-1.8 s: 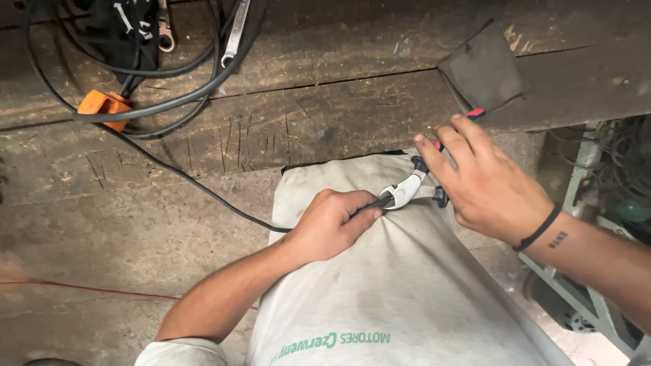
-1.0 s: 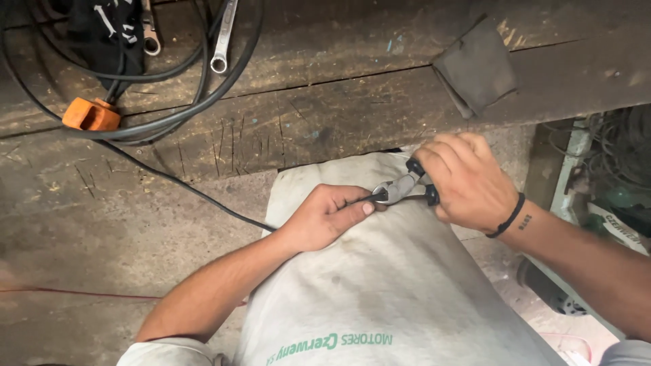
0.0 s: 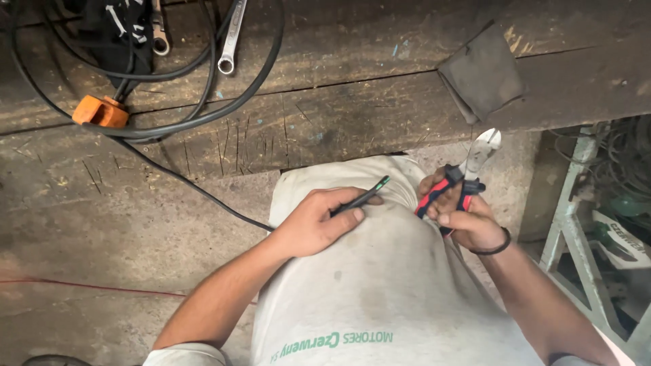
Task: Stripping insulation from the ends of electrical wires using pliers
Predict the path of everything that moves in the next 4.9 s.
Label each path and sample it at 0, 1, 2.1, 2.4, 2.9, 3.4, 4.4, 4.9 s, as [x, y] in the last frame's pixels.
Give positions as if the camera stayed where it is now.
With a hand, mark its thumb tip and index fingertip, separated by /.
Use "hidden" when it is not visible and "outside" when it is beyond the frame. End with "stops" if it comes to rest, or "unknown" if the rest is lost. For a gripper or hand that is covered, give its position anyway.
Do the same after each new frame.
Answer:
red and navy cutting pliers: [463, 178] [414, 169] [412, 179] [413, 177] [416, 178] [528, 134] [419, 168] [411, 175]
left hand: [365, 213]/[378, 203] [367, 201]/[374, 211] [360, 201]/[366, 210] [364, 200]/[360, 215] [371, 200]/[373, 213] [366, 206]/[382, 203] [369, 208]/[375, 206] [367, 208]/[372, 215]
right hand: [441, 219]/[434, 178] [448, 162]/[420, 138] [428, 158]/[420, 150] [419, 174]/[416, 146] [418, 193]/[418, 150] [510, 144]/[506, 133] [461, 169]/[426, 143] [440, 163]/[410, 147]

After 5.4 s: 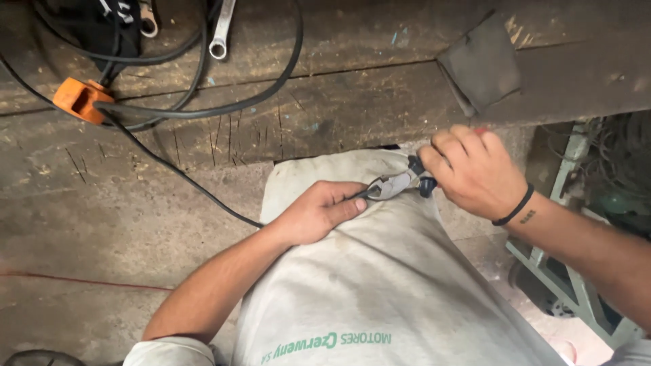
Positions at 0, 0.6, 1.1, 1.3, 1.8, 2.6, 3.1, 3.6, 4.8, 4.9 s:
red and navy cutting pliers: [416, 176] [419, 171] [463, 103] [439, 81] [426, 83] stops
black cable with orange plug: [183, 176] [182, 171] [191, 174] [199, 174] [198, 179] [193, 179] [187, 170] [190, 142] [163, 140] [164, 141]
left hand: [364, 201]/[372, 206] [366, 195]/[371, 201] [371, 194]/[384, 187] [377, 196]/[387, 192] [376, 205]/[384, 198] [382, 188]/[369, 205] [378, 155]/[377, 176] [369, 135]/[372, 158] [355, 113]/[358, 125] [344, 101]/[349, 114]
right hand: [436, 156]/[422, 142] [440, 168]/[430, 146] [436, 126]/[443, 118] [432, 107]/[452, 75] [398, 178]/[392, 185] [392, 168]/[382, 168] [398, 154]/[385, 149] [395, 131]/[380, 129] [373, 171]/[367, 166] [372, 177]/[363, 171]

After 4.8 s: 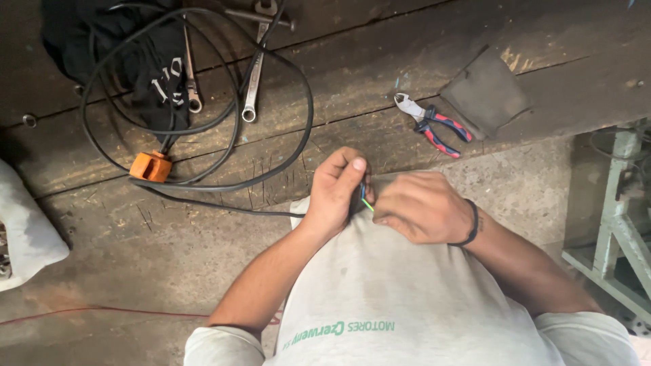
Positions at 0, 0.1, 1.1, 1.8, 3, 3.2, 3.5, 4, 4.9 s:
black cable with orange plug: [212, 205] [212, 207] [214, 219] [206, 216] [211, 214] [213, 215] [211, 214] [217, 226] [243, 219]
left hand: [362, 162]/[367, 170] [351, 154]/[358, 163] [338, 165]/[341, 138] [357, 192]/[351, 190] [349, 167]/[355, 179] [352, 163]/[359, 182] [346, 161]/[353, 183] [358, 160]/[362, 179] [382, 223]/[383, 216]
right hand: [377, 216]/[373, 210] [377, 221]/[371, 214] [362, 187]/[363, 180] [360, 177]/[358, 178] [347, 194]/[348, 190] [358, 211]/[358, 209] [362, 227]/[364, 217] [361, 195]/[373, 211] [414, 147]/[429, 115]

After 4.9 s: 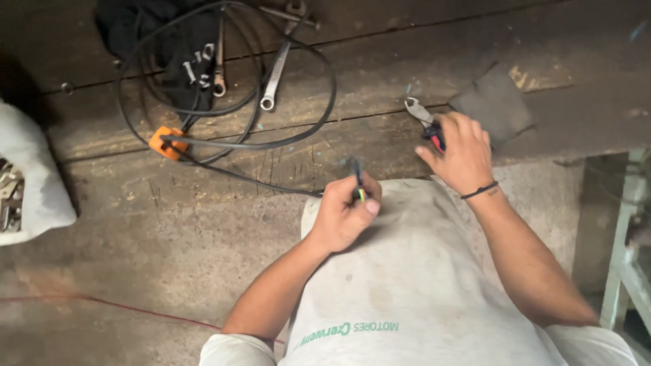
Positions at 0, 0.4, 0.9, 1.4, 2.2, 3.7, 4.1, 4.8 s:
red and navy cutting pliers: [433, 131] [462, 132] [443, 214] [431, 220] [436, 218] [411, 119] stops
black cable with orange plug: [249, 181] [256, 180] [255, 183] [249, 186] [252, 188] [262, 181] [262, 184] [231, 201]
left hand: [379, 199]/[381, 197] [399, 230]/[388, 225] [399, 251]/[388, 245] [394, 259]/[385, 253] [387, 259]/[374, 252] [390, 185]/[393, 203] [396, 189]/[404, 190] [376, 170]/[358, 178]
right hand: [418, 146]/[435, 116] [456, 142]/[457, 121] [459, 227]/[430, 195] [448, 222]/[414, 192] [447, 213]/[430, 200] [403, 201]/[401, 190] [410, 170]/[405, 176] [385, 162]/[388, 161]

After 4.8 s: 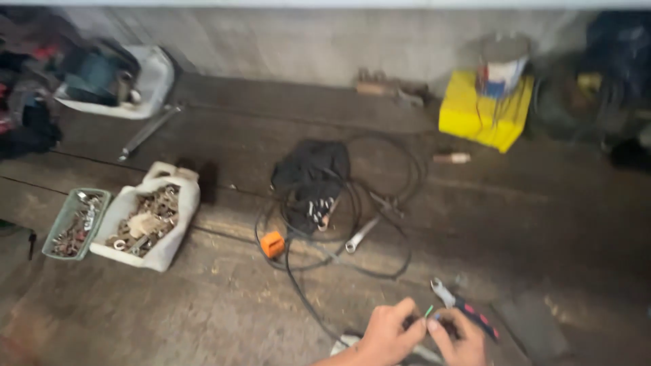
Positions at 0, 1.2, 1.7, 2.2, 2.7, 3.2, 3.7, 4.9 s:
red and navy cutting pliers: [460, 305] [460, 305] [460, 305] [450, 308] [518, 338] [478, 365] outside [487, 359]
black cable with orange plug: [305, 302] hidden [332, 226] [331, 308] [353, 321] [353, 291] stops

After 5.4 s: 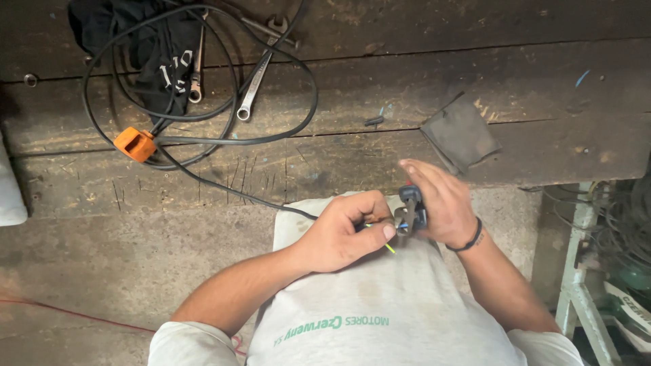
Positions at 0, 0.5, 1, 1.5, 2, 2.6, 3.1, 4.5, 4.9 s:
red and navy cutting pliers: [411, 208] [416, 215] [411, 222] [409, 234] [526, 220] [419, 191] [414, 188] [431, 175] [427, 181]
black cable with orange plug: [234, 191] [234, 186] [239, 185] [243, 182] [226, 183] [246, 172] stops
left hand: [395, 227]/[384, 230] [394, 246]/[383, 245] [396, 226]/[376, 242] [402, 254]/[395, 267] [325, 213]/[325, 238] [391, 202]/[385, 204] [398, 191]/[396, 194] [402, 197]/[394, 208] [400, 201]/[394, 209]
right hand: [407, 236]/[404, 168] [403, 209]/[413, 175] [395, 240]/[395, 205] [392, 226]/[393, 220] [504, 221]/[535, 200] [405, 206]/[414, 160] [396, 195]/[404, 160] [411, 170]/[426, 142] [408, 161]/[420, 162]

